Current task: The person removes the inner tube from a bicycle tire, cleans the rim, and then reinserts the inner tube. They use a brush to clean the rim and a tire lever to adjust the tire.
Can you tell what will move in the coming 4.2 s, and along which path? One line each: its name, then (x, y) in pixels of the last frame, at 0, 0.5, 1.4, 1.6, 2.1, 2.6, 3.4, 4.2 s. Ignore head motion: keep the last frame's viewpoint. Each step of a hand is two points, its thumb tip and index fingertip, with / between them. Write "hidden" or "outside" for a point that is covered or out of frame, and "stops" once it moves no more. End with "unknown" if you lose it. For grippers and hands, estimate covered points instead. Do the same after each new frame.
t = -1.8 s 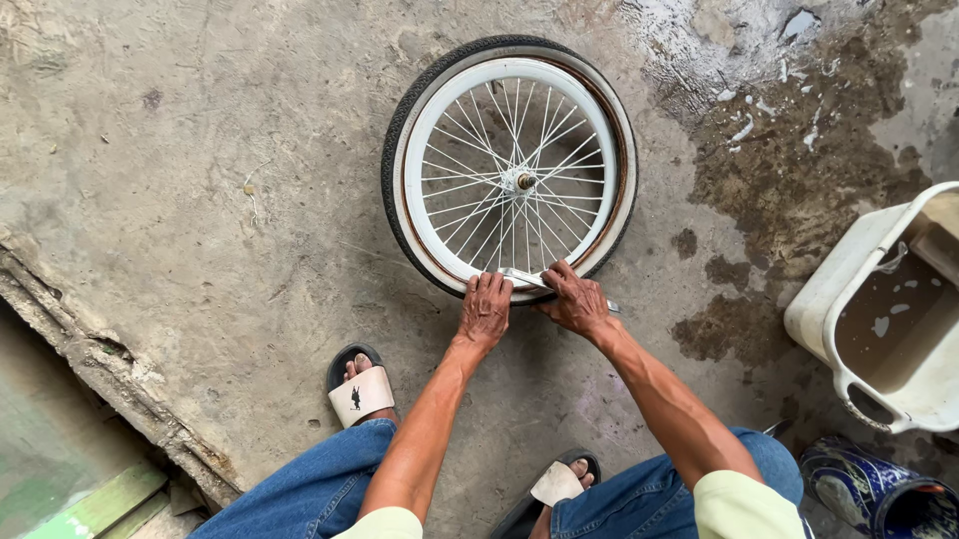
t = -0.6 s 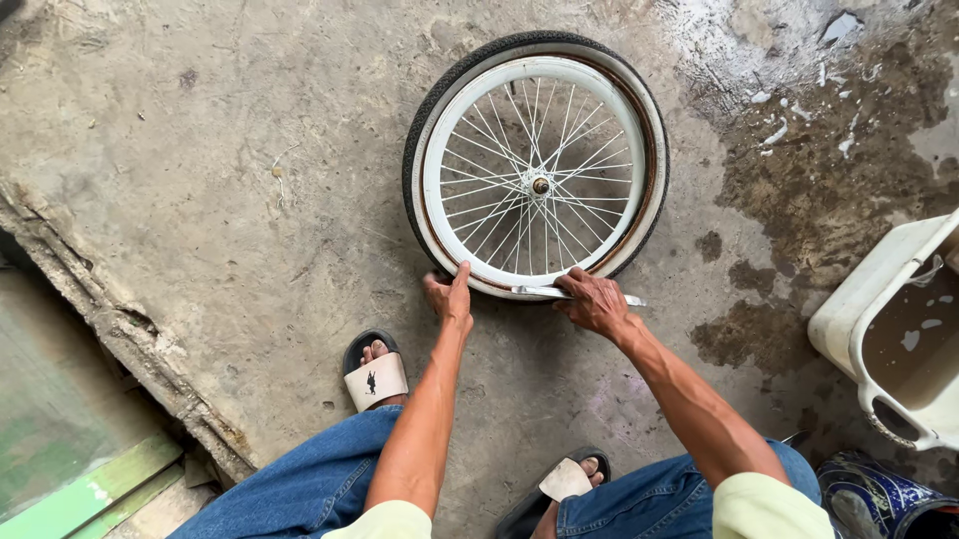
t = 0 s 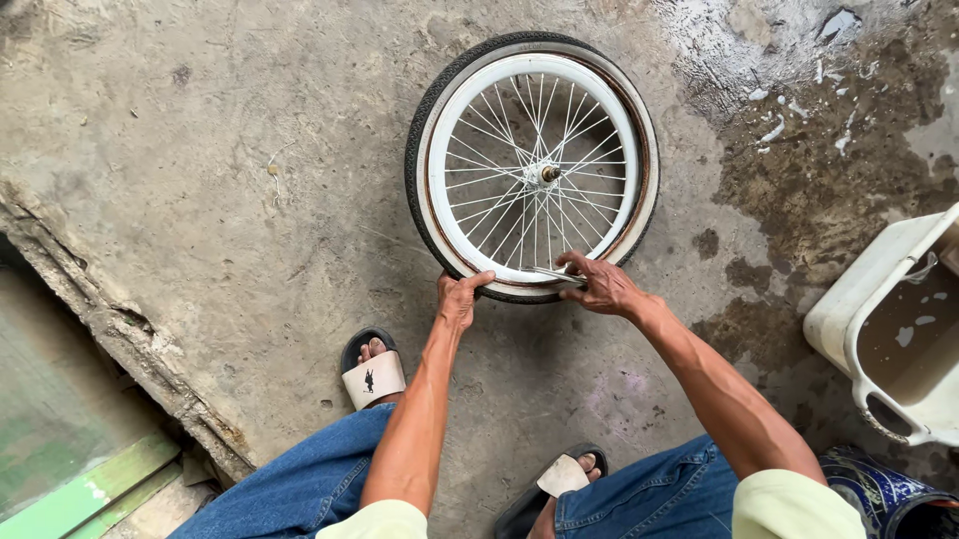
metal tire lever: (584, 280) (586, 275) (571, 295) (563, 313) (553, 323) (592, 348) (600, 331) (598, 330)
left hand: (494, 271)/(480, 256) (496, 269)/(486, 269) (500, 277)/(489, 270) (505, 279)/(493, 268) (497, 258)/(488, 253) (478, 240)/(474, 237) (504, 248)/(454, 229) (524, 308)/(529, 279)
right hand: (560, 294)/(559, 270) (558, 279)/(568, 282) (558, 287)/(554, 287) (557, 322)/(561, 293) (550, 339)/(554, 304) (588, 335)/(570, 312) (577, 339)/(582, 324) (579, 296)/(571, 270)

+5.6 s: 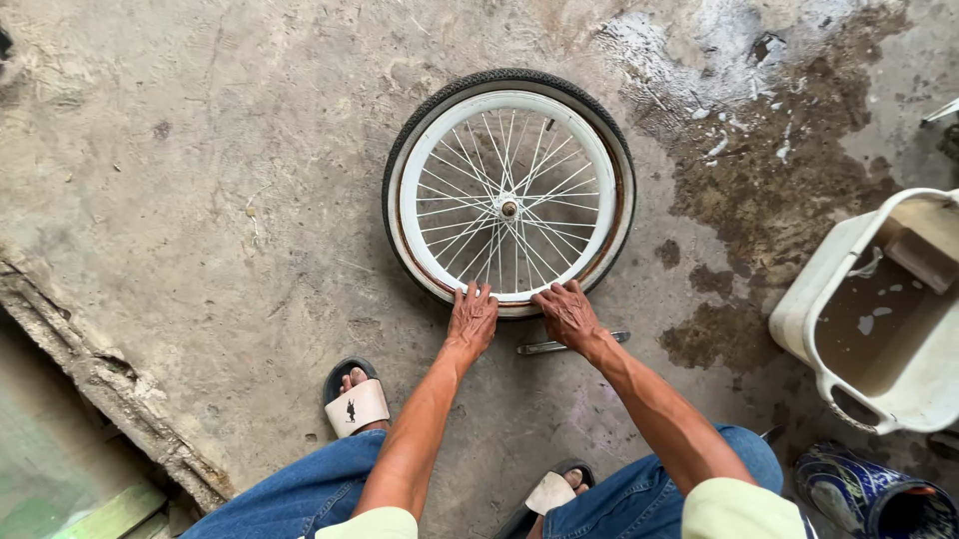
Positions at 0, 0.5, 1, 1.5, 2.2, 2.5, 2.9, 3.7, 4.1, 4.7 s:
bicycle wheel with white rim and tire: (509, 195) (510, 191) (515, 194) (526, 201) stops
left hand: (491, 316)/(491, 304) (494, 303)/(493, 293) (499, 320)/(502, 297) (504, 322)/(507, 302) (474, 326)/(492, 304) (489, 338)/(506, 317) (497, 342)/(501, 321) (500, 331)/(506, 316) (503, 335)/(507, 321) (464, 243)/(431, 215)
right hand: (543, 315)/(532, 301) (531, 304)/(524, 296) (545, 309)/(537, 294) (543, 326)/(538, 308) (548, 341)/(557, 313) (549, 340)/(557, 316) (554, 340)/(560, 312) (579, 331)/(572, 308) (559, 340)/(555, 321) (573, 355)/(576, 329)

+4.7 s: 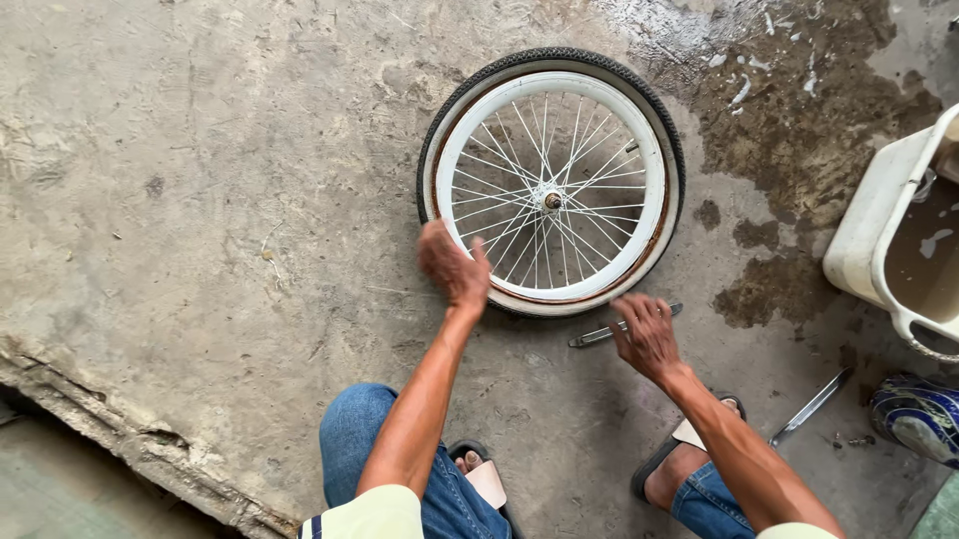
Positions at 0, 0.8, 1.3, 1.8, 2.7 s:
bicycle wheel with white rim and tire: (550, 184) (550, 184) (550, 184) (511, 191) (550, 184)
metal tire lever: (625, 326) (594, 307) (719, 240) (910, 294) (575, 265)
left hand: (483, 238)/(444, 216) outside (543, 244)/(521, 205) (442, 243)/(411, 247) (488, 261)/(483, 263)
right hand: (610, 329)/(610, 303) (596, 312)/(602, 304) (715, 251)/(720, 246) (907, 298)/(893, 288) (555, 263)/(567, 259)

